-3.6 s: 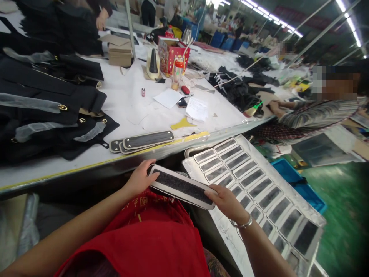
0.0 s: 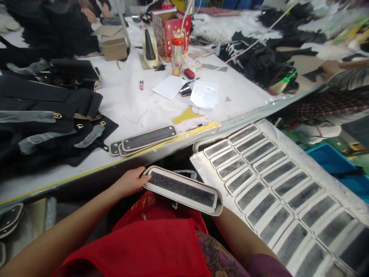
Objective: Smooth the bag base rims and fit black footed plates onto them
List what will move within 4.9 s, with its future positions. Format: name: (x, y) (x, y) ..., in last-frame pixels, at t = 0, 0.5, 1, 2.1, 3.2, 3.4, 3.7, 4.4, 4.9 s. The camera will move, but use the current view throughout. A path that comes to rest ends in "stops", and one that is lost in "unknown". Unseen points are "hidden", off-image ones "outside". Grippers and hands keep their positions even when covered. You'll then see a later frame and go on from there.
black bag with beige base rim: (182, 194) (182, 196) (175, 194) (175, 193) (178, 192) stops

